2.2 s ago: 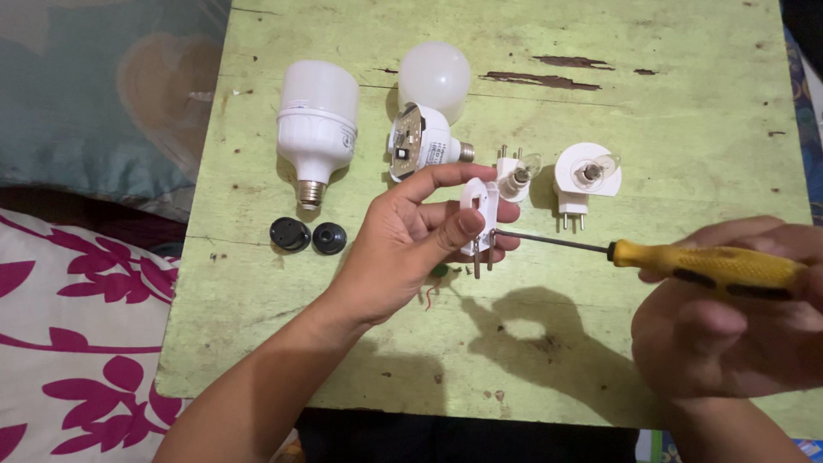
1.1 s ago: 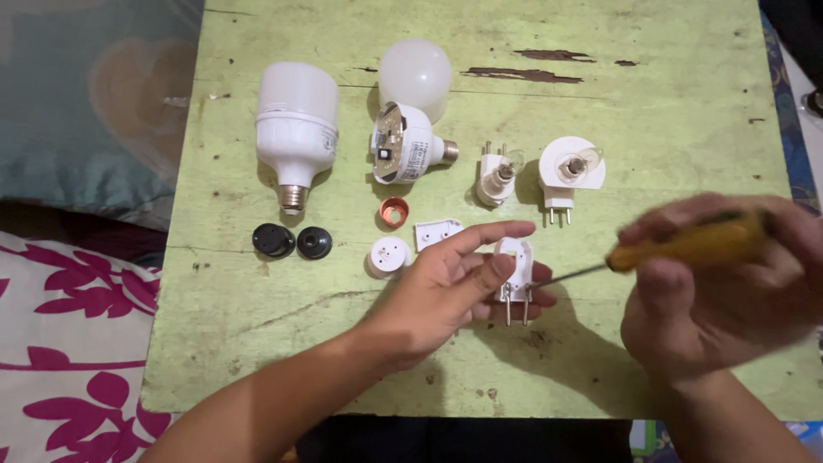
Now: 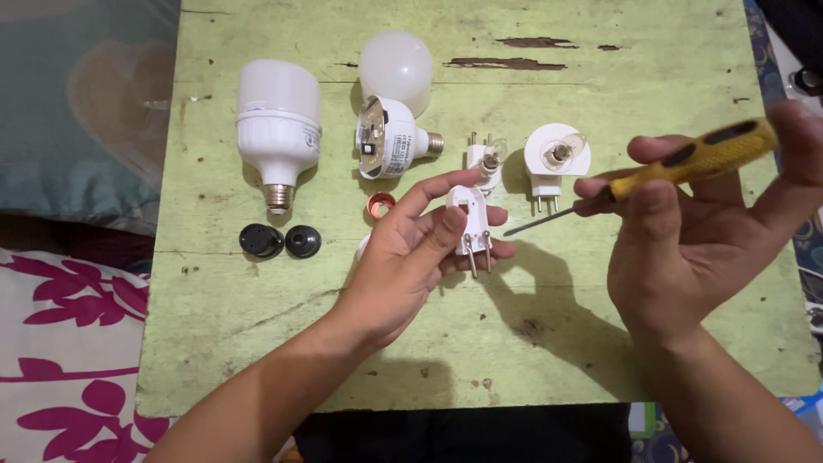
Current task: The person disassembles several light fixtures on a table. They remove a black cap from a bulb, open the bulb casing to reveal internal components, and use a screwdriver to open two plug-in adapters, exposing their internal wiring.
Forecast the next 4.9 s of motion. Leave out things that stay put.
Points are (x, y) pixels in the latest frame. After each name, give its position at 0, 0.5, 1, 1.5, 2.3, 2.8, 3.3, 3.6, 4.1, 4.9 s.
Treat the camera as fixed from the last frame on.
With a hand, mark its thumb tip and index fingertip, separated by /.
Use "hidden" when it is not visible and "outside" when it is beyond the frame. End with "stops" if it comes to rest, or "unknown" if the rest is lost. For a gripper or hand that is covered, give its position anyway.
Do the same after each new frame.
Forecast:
yellow-handled screwdriver: (643, 181) (636, 190) (639, 190) (624, 203) (628, 208) (625, 217) (629, 209) (630, 215) (625, 223) (616, 215)
opened white two-pin plug adapter: (469, 225) (472, 230) (472, 231) (478, 240) (488, 249) stops
left hand: (452, 208)/(480, 179) (451, 212)/(485, 186) (449, 212)/(487, 188) (466, 221)/(491, 201) (478, 228)/(501, 211) (476, 227)/(498, 206) (469, 223)/(495, 205) (468, 222)/(494, 202) (467, 221)/(497, 200) (472, 225)/(499, 208)
right hand: (661, 188)/(778, 129) (649, 204)/(759, 158) (656, 205)/(772, 154) (646, 220)/(760, 172) (658, 214)/(748, 165) (640, 218)/(768, 159) (658, 219)/(753, 166) (658, 222)/(758, 170) (661, 227)/(762, 172) (653, 217)/(746, 162)

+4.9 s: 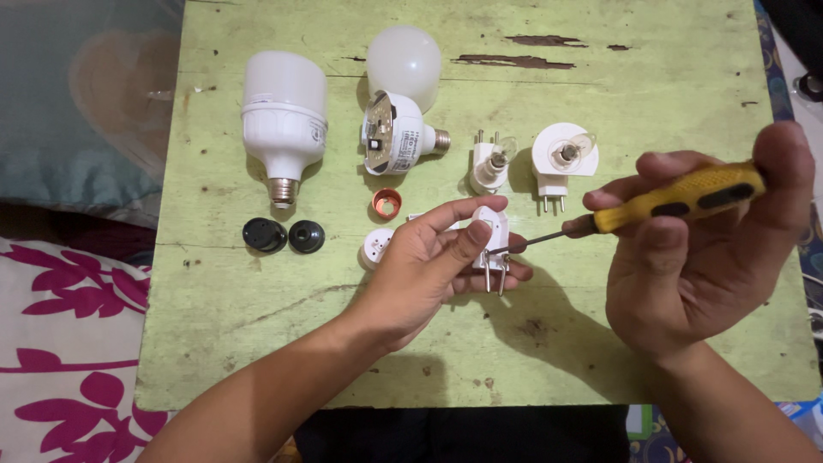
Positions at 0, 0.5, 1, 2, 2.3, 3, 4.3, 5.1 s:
yellow-handled screwdriver: (628, 215) (626, 211) (623, 218) (620, 231) (624, 230) (634, 237) (634, 230) (630, 244)
left hand: (482, 222)/(507, 206) (485, 228)/(506, 205) (495, 236)/(511, 220) (486, 230)/(502, 213) (478, 224)/(496, 205) stops
right hand: (665, 218)/(761, 165) (657, 211)/(753, 161) (657, 218)/(766, 140) (660, 244)/(753, 195) (673, 245)/(764, 191) (662, 245)/(781, 201) (677, 249)/(772, 187) (654, 254)/(775, 218)

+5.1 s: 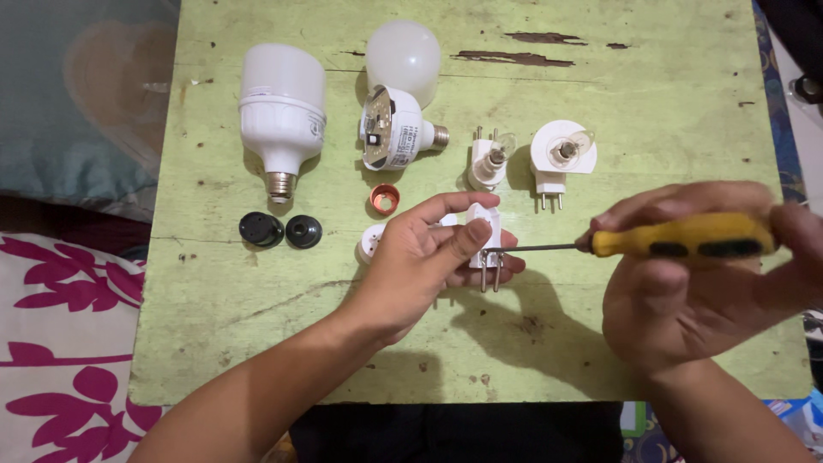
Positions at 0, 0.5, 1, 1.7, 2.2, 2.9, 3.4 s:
yellow-handled screwdriver: (633, 242) (633, 226) (689, 239) (556, 267) (551, 275) stops
opened white two-pin plug adapter: (485, 239) (488, 239) (490, 233) (481, 226) (478, 223) (477, 225) (484, 231)
left hand: (482, 223)/(498, 203) (483, 222)/(501, 205) (481, 213)/(500, 194) (465, 203)/(488, 182) (468, 207)/(486, 180) (476, 216)/(483, 177) (493, 246)/(490, 189)
right hand: (656, 252)/(778, 217) (644, 232)/(761, 176) (707, 230)/(812, 182) (517, 271)/(525, 224) (527, 235)/(531, 214) (516, 241)/(515, 219) (503, 260)/(495, 245)

